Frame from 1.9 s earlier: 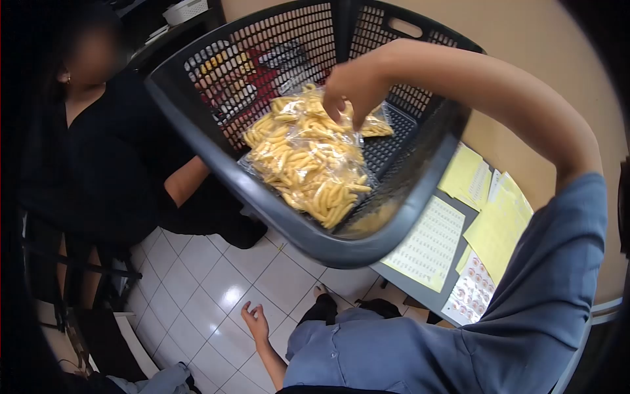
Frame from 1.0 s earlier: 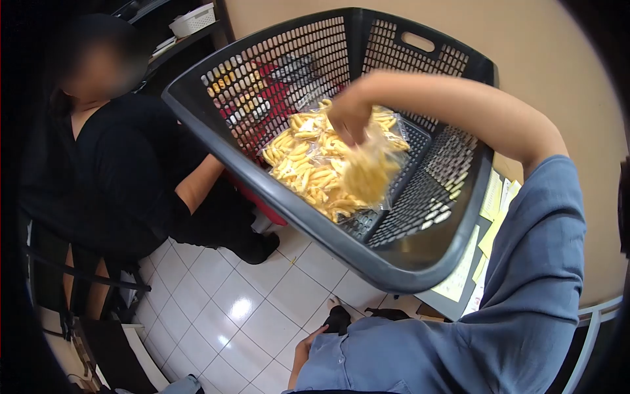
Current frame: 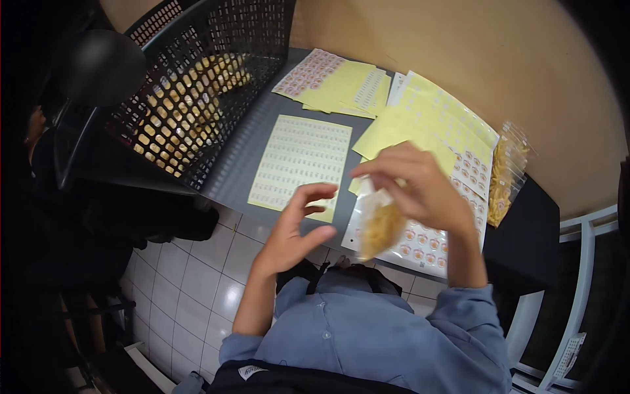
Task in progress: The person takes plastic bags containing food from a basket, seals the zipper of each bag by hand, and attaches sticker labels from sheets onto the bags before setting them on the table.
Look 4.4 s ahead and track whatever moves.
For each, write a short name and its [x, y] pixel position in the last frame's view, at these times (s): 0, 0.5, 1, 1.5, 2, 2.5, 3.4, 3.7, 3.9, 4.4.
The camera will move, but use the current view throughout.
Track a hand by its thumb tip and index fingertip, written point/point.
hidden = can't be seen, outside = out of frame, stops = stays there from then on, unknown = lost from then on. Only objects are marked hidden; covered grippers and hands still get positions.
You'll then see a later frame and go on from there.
clear zip bag of yellow snack sticks: [380, 225] [394, 206] [400, 220] [385, 222] [377, 218] [369, 210] [378, 211] [367, 208] [360, 198] [350, 209]
left hand: [333, 225]/[330, 191] [386, 209]/[388, 192] [405, 207]/[392, 172] [391, 210]/[374, 170] [380, 206]/[360, 168] [369, 194]/[335, 157] [374, 195]/[323, 148] [345, 194]/[289, 152] [344, 198]/[295, 156] [337, 201]/[288, 159]
right hand: [384, 182]/[360, 178] [420, 191]/[418, 177] [420, 205]/[423, 198] [397, 211]/[400, 203] [388, 205]/[391, 200] [385, 192]/[385, 188] [399, 190]/[398, 188] [395, 193]/[396, 184] [384, 197]/[389, 180] [364, 194]/[365, 197]

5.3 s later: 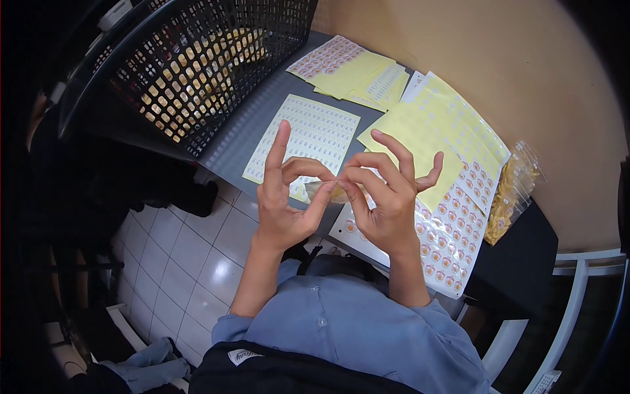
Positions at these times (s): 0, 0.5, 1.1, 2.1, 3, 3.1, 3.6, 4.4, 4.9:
clear zip bag of yellow snack sticks: [333, 192] [309, 172] [262, 156] [329, 183] [329, 190] [328, 191] [322, 197] [341, 188] [283, 163]
small white label: hidden hidden hidden [348, 176] [336, 160] [335, 161] [316, 176] [331, 176] [254, 146]
left hand: [330, 183]/[288, 127] [310, 191]/[299, 138] [243, 158]/[262, 144] [334, 197]/[319, 155] [340, 202]/[334, 159] [338, 200]/[333, 158] [312, 181]/[316, 180] [328, 171]/[326, 177] [255, 145]/[258, 147]
right hand: [347, 182]/[347, 182] [332, 159]/[333, 156] [312, 193]/[310, 185] [355, 173]/[361, 143] [353, 157]/[354, 119] [350, 160]/[353, 121] [330, 176]/[331, 135] [346, 180]/[361, 121] [340, 84]/[338, 78]

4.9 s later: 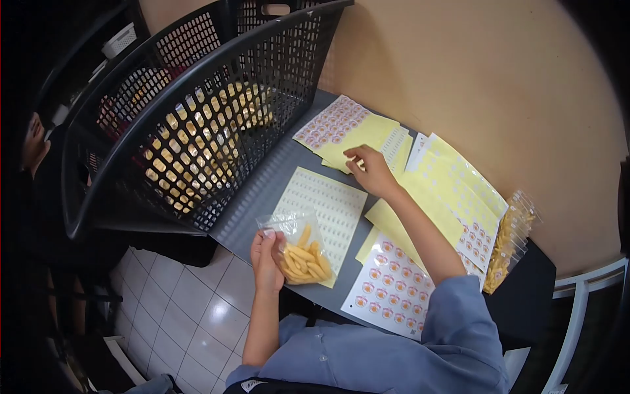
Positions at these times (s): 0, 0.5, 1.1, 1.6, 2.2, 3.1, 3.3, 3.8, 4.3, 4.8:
clear zip bag of yellow snack sticks: [298, 250] [296, 260] [297, 257] [298, 254] [298, 254] [304, 257] [304, 261] [312, 231] [372, 244] [379, 246]
small white label: [269, 232] [274, 234] [274, 232] [274, 230] [274, 230] [283, 237] [282, 243] [281, 207] [349, 212] [364, 220]
round pink and orange logo sticker: hidden hidden [341, 138] [338, 139] [334, 138] [335, 140] [337, 136] [359, 110] [435, 197] [388, 253]
left hand: [270, 232]/[273, 234] [268, 233]/[277, 232] [269, 231]/[278, 231] [268, 229]/[277, 229] [267, 230]/[276, 228] [274, 236]/[283, 234] [272, 241]/[282, 238] [267, 210]/[283, 205] [377, 262]/[360, 224] [382, 263]/[371, 232]
right hand: [350, 163]/[347, 155] [334, 143]/[340, 133] [334, 142]/[339, 134] [337, 142]/[339, 138] [337, 139]/[337, 138] [332, 134]/[333, 140] [333, 134]/[332, 139] [365, 140]/[361, 120] [390, 242]/[424, 205] [398, 251]/[398, 251]

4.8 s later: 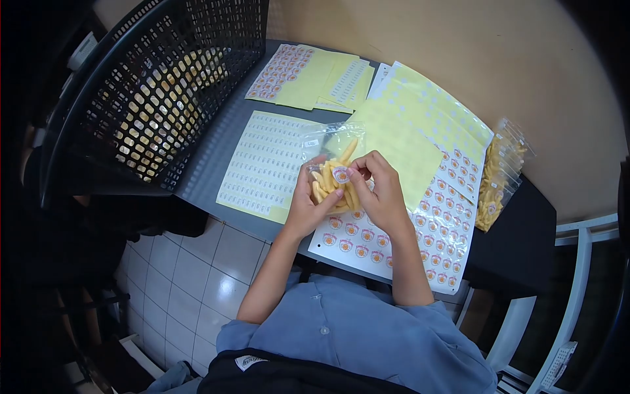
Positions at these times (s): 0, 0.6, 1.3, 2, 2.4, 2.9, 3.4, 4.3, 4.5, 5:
clear zip bag of yellow snack sticks: [333, 169] [332, 169] [329, 170] [327, 173] [332, 174] [326, 171] [321, 168] [533, 191] [522, 174] [516, 163]
small white label: [311, 143] [309, 142] [306, 149] [302, 149] [306, 149] [300, 147] [287, 146] [544, 178] [524, 158] [515, 149]
round pink and orange logo sticker: [342, 174] [338, 175] [335, 179] [332, 182] [335, 183] [330, 179] [327, 181] [530, 194] [518, 178] hidden
left hand: [341, 190]/[325, 157] [340, 191]/[324, 159] [337, 188]/[322, 162] [330, 186]/[320, 164] [335, 193]/[322, 164] [323, 178]/[319, 162] [321, 183]/[312, 161] [315, 179]/[315, 158] [319, 178]/[319, 159] [321, 177]/[319, 161]
right hand: [353, 171]/[355, 172] [347, 172]/[351, 174] [338, 180]/[355, 182] [339, 180]/[362, 155] [340, 172]/[370, 143] [341, 184]/[364, 138] [335, 196]/[344, 166] [527, 196]/[529, 197] [514, 183]/[517, 181] [511, 174]/[517, 171]

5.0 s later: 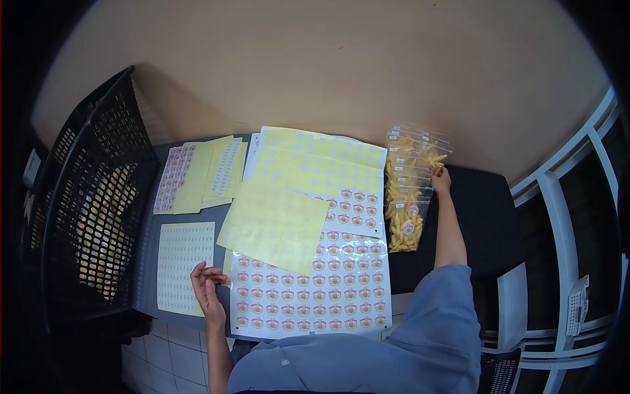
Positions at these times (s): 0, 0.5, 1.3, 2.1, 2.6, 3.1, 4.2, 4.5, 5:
clear zip bag of yellow snack sticks: hidden hidden hidden [114, 252] [102, 231] hidden [211, 269] [214, 273] [213, 277]
left hand: [208, 278]/[205, 263] [217, 300]/[208, 288] [122, 374]/[127, 370] [134, 381]/[132, 383] [130, 377]/[131, 377] unknown
right hand: [431, 174]/[437, 166] [446, 181]/[457, 174] unknown

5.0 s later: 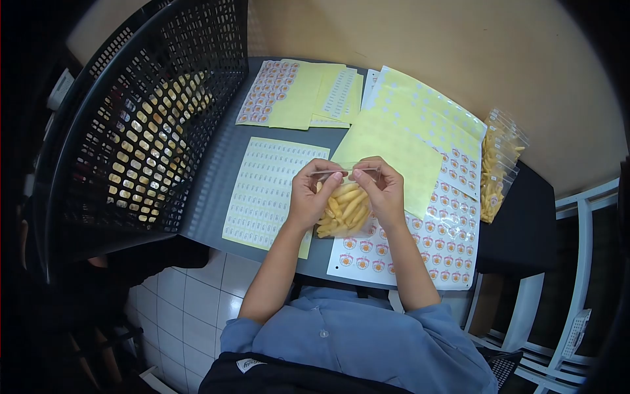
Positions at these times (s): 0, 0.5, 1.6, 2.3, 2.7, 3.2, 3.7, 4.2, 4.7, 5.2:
clear zip bag of yellow snack sticks: [344, 202] [344, 201] [349, 202] [349, 200] [350, 198] [351, 191] [361, 194] [361, 199] stops
left hand: [340, 176]/[339, 170] [344, 175]/[336, 156] [350, 177]/[337, 155] [347, 175]/[331, 151] [348, 174]/[331, 153] [346, 175]/[330, 151] [336, 177]/[335, 172] [345, 186]/[344, 181] [350, 187]/[348, 180] [354, 187]/[351, 183]
right hand: [356, 172]/[356, 168] [357, 174]/[359, 170] [360, 176]/[361, 170] [364, 173]/[363, 170] [371, 171]/[368, 170] [385, 166]/[379, 167] [378, 178]/[389, 165] [368, 186]/[388, 161] [370, 186]/[396, 170] [365, 190]/[393, 168]

